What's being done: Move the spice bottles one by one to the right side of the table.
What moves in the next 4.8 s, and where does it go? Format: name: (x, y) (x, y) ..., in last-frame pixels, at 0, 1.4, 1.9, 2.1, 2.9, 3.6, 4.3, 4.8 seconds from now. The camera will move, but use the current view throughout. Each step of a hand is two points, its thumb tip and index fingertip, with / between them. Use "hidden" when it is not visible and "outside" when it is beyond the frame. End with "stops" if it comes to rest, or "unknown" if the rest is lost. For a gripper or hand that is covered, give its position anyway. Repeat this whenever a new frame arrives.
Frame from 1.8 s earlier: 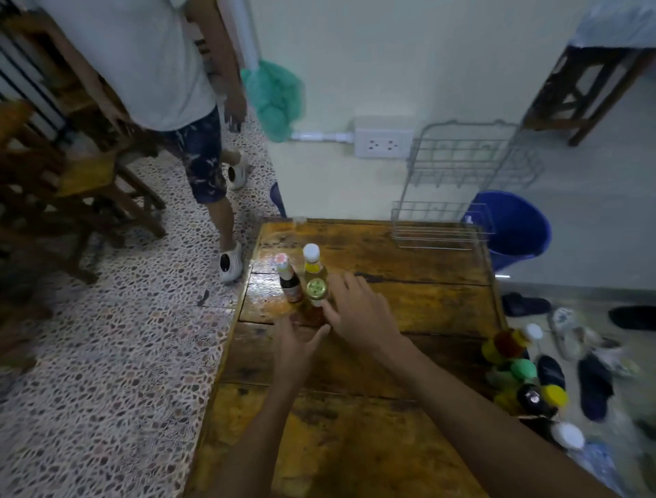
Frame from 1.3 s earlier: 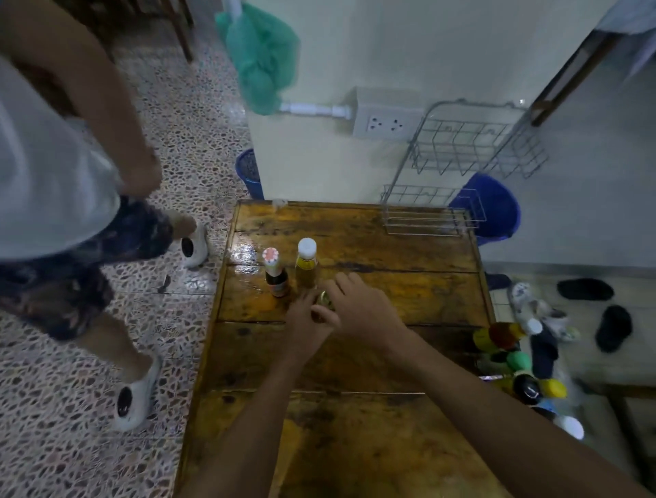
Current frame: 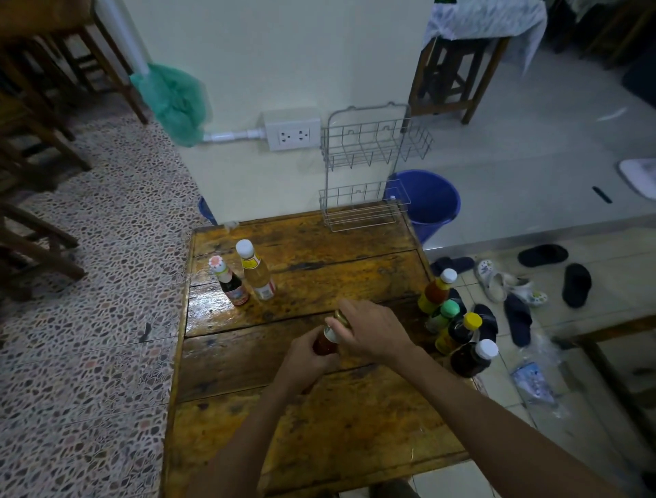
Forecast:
red sauce bottle with olive-gold cap: (328, 340) (419, 280) stops
small dark bottle with pink-white cap: (230, 282) (230, 282) (230, 282) (230, 282) (247, 301) (265, 320) (318, 319) (312, 322)
left hand: (341, 358)/(341, 339) (422, 300)/(417, 280) (405, 312)/(394, 289) (342, 306)/(319, 284) (230, 277)/(231, 279) (273, 322)/(270, 315) (330, 326)/(320, 318) (324, 325)/(310, 326)
right hand: (331, 317)/(344, 317) (418, 284)/(418, 265) (393, 272)/(402, 248) (332, 272)/(338, 250) (211, 265)/(210, 261) (250, 291)/(262, 289) (318, 296)/(340, 298) (323, 291)/(341, 307)

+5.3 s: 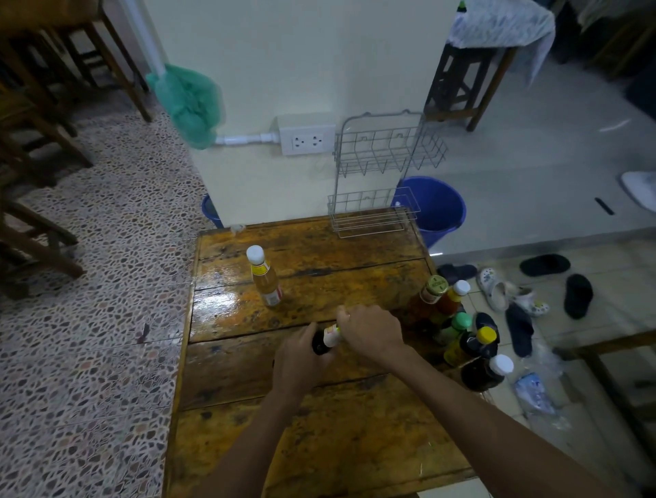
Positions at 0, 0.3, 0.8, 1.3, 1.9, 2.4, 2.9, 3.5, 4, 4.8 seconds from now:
small dark bottle with pink-white cap: (325, 340) (366, 318) (423, 327) (435, 323) hidden hidden hidden (433, 325) stops
tall yellow sauce bottle with white cap: (264, 277) (264, 277) (264, 277) (264, 277) (264, 277) (264, 277) (274, 274) (326, 332) (346, 339) (354, 348)
left hand: (337, 347)/(322, 338) (375, 338)/(367, 321) (428, 345)/(418, 331) (440, 339)/(427, 323) (416, 343)/(380, 321) (274, 284)/(240, 278) (288, 288)/(281, 276) (340, 350)/(335, 317) (359, 361)/(362, 335) (369, 363)/(362, 344)
right hand: (346, 322)/(343, 304) (364, 314)/(374, 299) (428, 325)/(432, 312) (443, 326)/(456, 321) (406, 301)/(415, 278) (259, 269)/(259, 241) (256, 267)/(270, 253) (329, 305)/(350, 312) (352, 317)/(366, 316) (375, 318)/(376, 316)

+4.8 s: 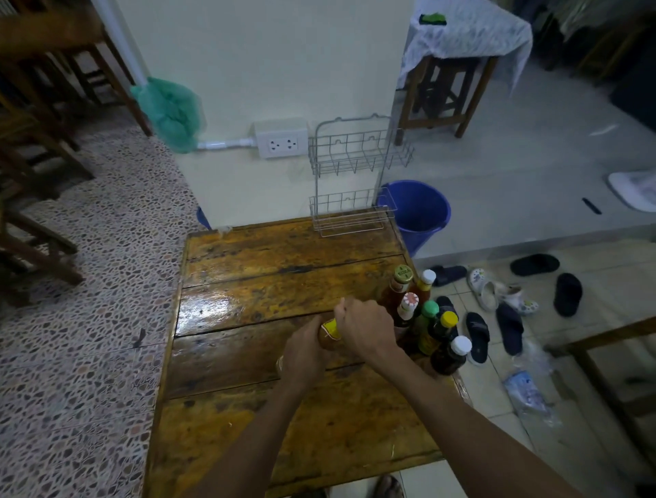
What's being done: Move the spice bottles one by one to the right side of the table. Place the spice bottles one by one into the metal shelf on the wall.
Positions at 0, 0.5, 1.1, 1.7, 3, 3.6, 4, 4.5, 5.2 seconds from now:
red sauce bottle with olive-gold cap: (396, 289) (396, 289) (396, 289) (396, 289) (396, 289) (396, 289) (396, 289) (396, 289) (395, 253)
tall yellow sauce bottle with white cap: (326, 335) (314, 319) (304, 322) (303, 325) (331, 96) (319, 106) (321, 105) (334, 109) (334, 109)
left hand: (339, 348)/(333, 330) (324, 326)/(322, 304) (309, 326)/(315, 308) (294, 339)/(293, 301) (331, 100)/(324, 80) (317, 102)/(311, 96) (320, 110)/(308, 98) (398, 257)/(388, 239) (405, 246)/(402, 228)
right hand: (341, 303)/(345, 302) (307, 320)/(318, 303) (305, 328)/(310, 305) (301, 344)/(316, 308) (328, 119)/(339, 104) (317, 128)/(329, 118) (319, 130)/(334, 116) (405, 230)/(401, 223) (398, 264)/(395, 247)

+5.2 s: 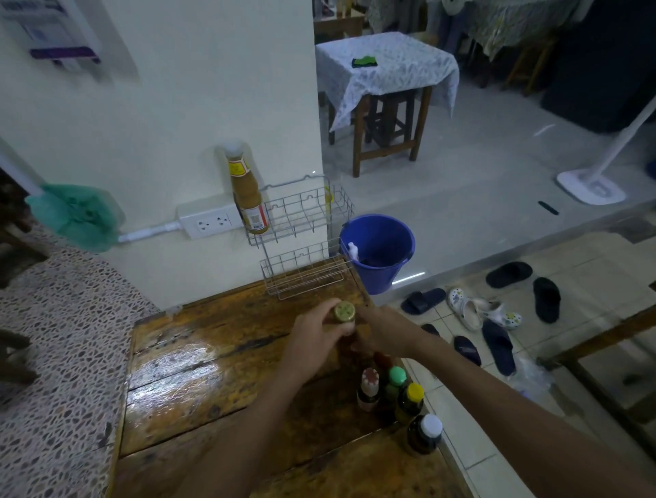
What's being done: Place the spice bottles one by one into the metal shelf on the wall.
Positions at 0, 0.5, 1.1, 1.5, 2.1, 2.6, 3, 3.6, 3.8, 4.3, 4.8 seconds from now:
red sauce bottle with olive-gold cap: (345, 327) (289, 177) (274, 191) stops
small dark bottle with pink-white cap: (369, 390) (369, 390) (369, 390) (369, 390) (369, 390) (369, 390) (368, 382) (304, 328) (274, 289) (268, 270) (275, 262)
left hand: (351, 323)/(346, 300) (290, 132)/(278, 110) (267, 152)/(259, 140) (269, 155)/(264, 138) (271, 164)/(264, 138) (321, 268)/(304, 248) (381, 384)/(374, 371) (288, 312)/(286, 306) (255, 273)/(252, 269) (265, 260)/(257, 253) (265, 247)/(260, 240)
right hand: (349, 340)/(343, 320) (291, 204)/(297, 174) (276, 210)/(285, 189) (272, 214)/(284, 188) (273, 212)/(285, 188) (326, 258)/(334, 225) (376, 370)/(372, 352) (312, 344)/(311, 323) (293, 298)/(294, 283) (267, 278)/(271, 262) (269, 264)/(276, 260)

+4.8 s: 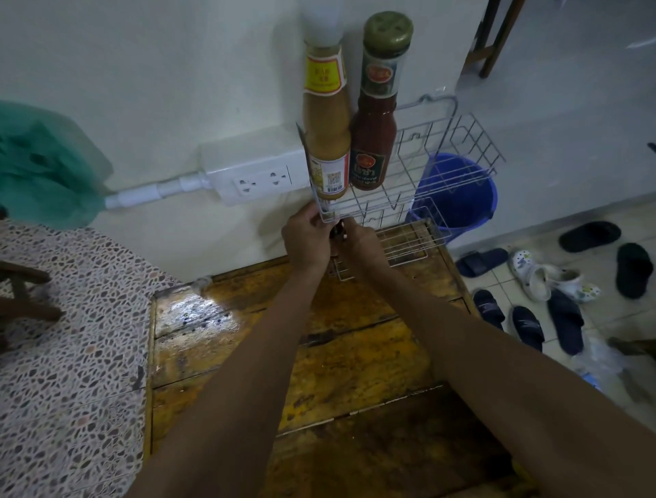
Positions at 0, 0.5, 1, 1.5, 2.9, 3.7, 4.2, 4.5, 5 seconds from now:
small chili sauce bottle with white cap: (527, 402) (527, 402) (522, 398) (487, 335) (360, 227) (356, 220) (357, 225) (356, 223) (355, 219)
left hand: (334, 215)/(325, 203) (369, 280)/(352, 273) (557, 432)/(538, 382) (520, 353)/(501, 317) (361, 218)/(350, 206) (362, 233)/(342, 214) (364, 242)/(348, 223) (369, 247)/(351, 226) (367, 249)/(350, 228)
right hand: (333, 236)/(341, 228) (387, 264)/(387, 245) (549, 404)/(530, 367) (498, 369)/(480, 329) (365, 250)/(361, 220) (363, 240)/(362, 211) (363, 244)/(364, 218) (366, 247)/(364, 221) (367, 241)/(365, 212)

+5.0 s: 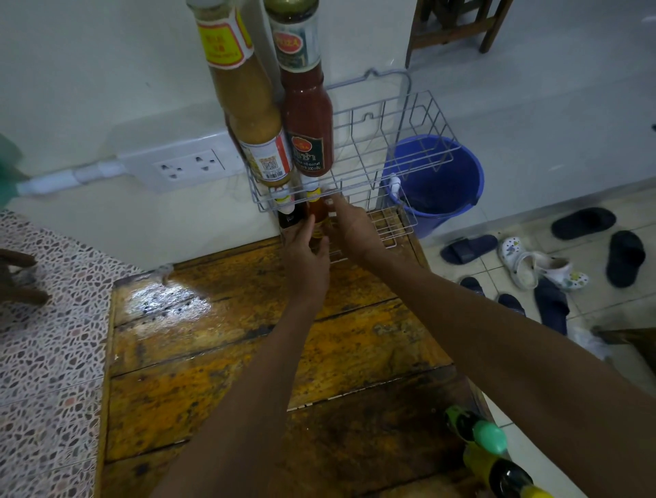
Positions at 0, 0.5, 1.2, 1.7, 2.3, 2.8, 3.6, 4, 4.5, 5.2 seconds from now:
small bottle with green cap: (477, 429) (477, 429) (454, 382) (344, 213) (340, 205) stops
dark bottle with yellow cap: (503, 475) (503, 475) (503, 475) (503, 475) (503, 475) (503, 475) (498, 426) (399, 245) (370, 197) (363, 193)
left hand: (326, 239)/(309, 217) (449, 403)/(448, 362) (469, 400)/(475, 359) (352, 224)/(333, 198) (350, 230)/(336, 213) (472, 437)/(454, 392) (511, 442)/(507, 411) (404, 256)/(394, 226) (376, 213)/(356, 194) (368, 232)/(353, 208)
right hand: (328, 230)/(326, 200) (450, 333)/(444, 324) (465, 409)/(453, 378) (349, 227)/(348, 204) (345, 220)/(350, 203) (449, 340)/(441, 320) (497, 449)/(481, 415) (393, 249)/(391, 230) (381, 211)/(381, 198) (376, 218)/(381, 197)

